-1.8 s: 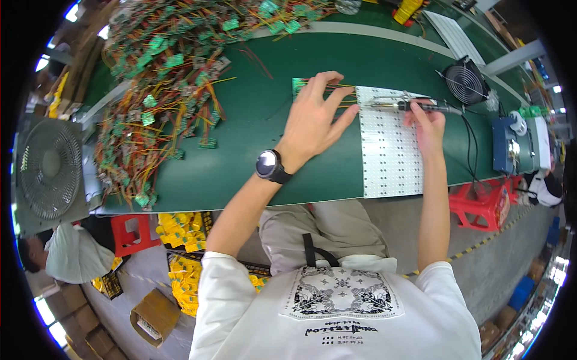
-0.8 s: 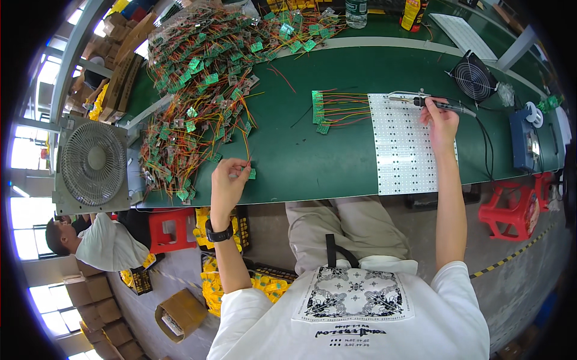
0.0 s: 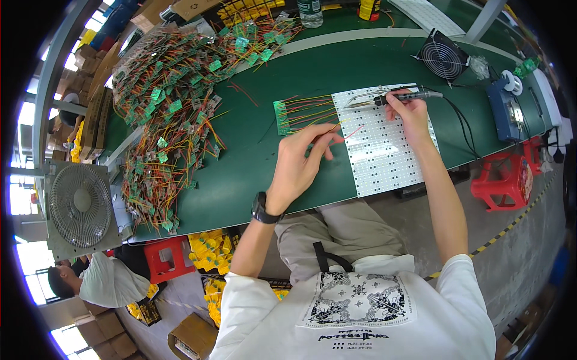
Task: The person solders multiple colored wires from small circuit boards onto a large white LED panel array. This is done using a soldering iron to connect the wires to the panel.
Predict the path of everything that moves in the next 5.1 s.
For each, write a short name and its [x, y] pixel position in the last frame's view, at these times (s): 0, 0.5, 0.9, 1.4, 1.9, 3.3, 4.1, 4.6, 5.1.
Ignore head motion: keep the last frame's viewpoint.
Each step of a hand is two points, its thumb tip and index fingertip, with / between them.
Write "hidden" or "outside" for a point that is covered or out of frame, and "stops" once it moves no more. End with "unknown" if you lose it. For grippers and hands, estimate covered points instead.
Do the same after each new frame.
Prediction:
small green circuit board with wires: [262, 161] [288, 138] [288, 138] [288, 139] [286, 135] stops
left hand: [326, 133]/[334, 129] [336, 132]/[338, 128] [327, 135]/[324, 135] [335, 131]/[335, 129] [329, 128]/[329, 124] [334, 123]/[332, 120] [334, 126]/[327, 125] stops

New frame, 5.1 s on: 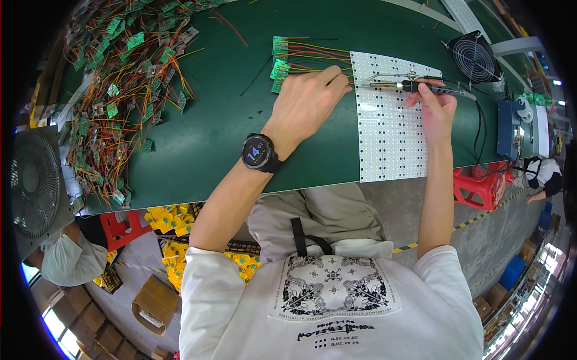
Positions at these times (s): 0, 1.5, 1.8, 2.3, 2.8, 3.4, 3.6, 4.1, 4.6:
soldering iron: [416, 86] [417, 81] [413, 83] [410, 84] [408, 90] [408, 90] stops
small green circuit board with wires: hidden [211, 164] [276, 170] hidden hidden hidden hidden hidden hidden
left hand: [345, 91]/[335, 88] [202, 157]/[208, 151] [278, 147]/[285, 138] [350, 101]/[352, 94] [341, 102]/[342, 97] stops
right hand: [420, 86]/[417, 80] [419, 80]/[417, 75] [417, 82]/[413, 78] [414, 85]/[411, 80] [413, 90]/[410, 84] [413, 90]/[411, 83] [412, 91]/[409, 84] stops

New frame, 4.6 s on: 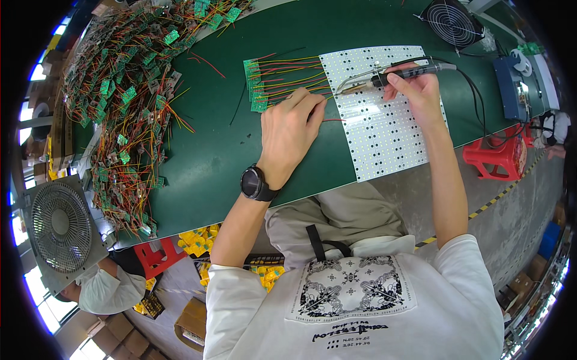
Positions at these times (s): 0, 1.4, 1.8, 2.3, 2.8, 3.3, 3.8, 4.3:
small green circuit board with wires: hidden hidden hidden hidden hidden hidden [160, 152] [193, 148]
left hand: [322, 104]/[319, 101] [327, 107]/[324, 102] [324, 108]/[323, 104] [325, 107]/[322, 104] [326, 107]/[323, 104] [326, 113]/[318, 100] [166, 142]/[155, 142] [190, 161]/[186, 158]

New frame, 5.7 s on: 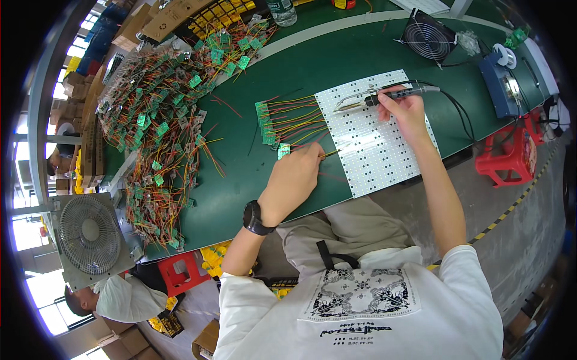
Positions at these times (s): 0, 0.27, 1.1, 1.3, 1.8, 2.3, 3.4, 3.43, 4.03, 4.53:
soldering iron: [379, 98] [379, 100] [397, 98] [409, 91] [394, 113] [392, 117] [393, 115] [393, 115] [392, 115] [397, 110]
left hand: [319, 157]/[319, 155] [322, 153]/[318, 151] [319, 152]/[319, 144] [323, 149]/[322, 140] [322, 142]/[319, 139] stops
right hand: [381, 97]/[379, 93] [382, 100]/[380, 96] [402, 96]/[400, 89] [411, 93]/[410, 84] [398, 112]/[396, 105] [394, 116]/[393, 108] [397, 111]/[394, 104] [397, 112]/[394, 105] [396, 114]/[392, 107] [403, 107]/[398, 101]

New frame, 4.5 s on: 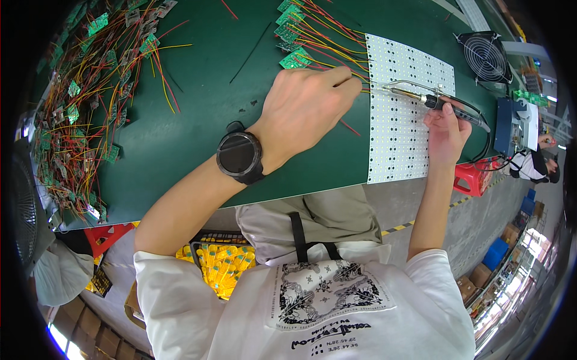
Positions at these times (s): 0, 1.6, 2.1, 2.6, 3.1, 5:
soldering iron: [438, 103] [425, 108] stops
right hand: [449, 106]/[442, 95] [431, 110]/[428, 100] [430, 109]/[427, 100] [435, 110]/[431, 99] stops

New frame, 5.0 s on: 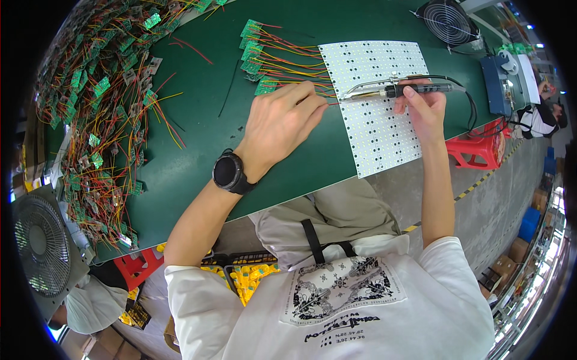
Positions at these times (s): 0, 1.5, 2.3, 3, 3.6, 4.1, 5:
soldering iron: [399, 90] [392, 81] [427, 57] [429, 56] [422, 56] [423, 61] [414, 63]
white LED panel: [380, 106] [380, 106] [380, 86] [385, 77] stops
small green circuit board with wires: hidden [121, 88] [337, 92] [325, 86] hidden hidden hidden
left hand: [320, 108]/[319, 104] [111, 85]/[110, 81] [341, 78]/[333, 82] [339, 59]/[335, 55] [338, 68]/[339, 62] [344, 69]/[342, 58] [331, 63]/[331, 58]
right hand: [406, 90]/[401, 82] [396, 80]/[391, 76] [430, 57]/[426, 54] [434, 57]/[430, 53] [428, 55]/[424, 55] [427, 59]/[425, 58] [417, 63]/[416, 60]

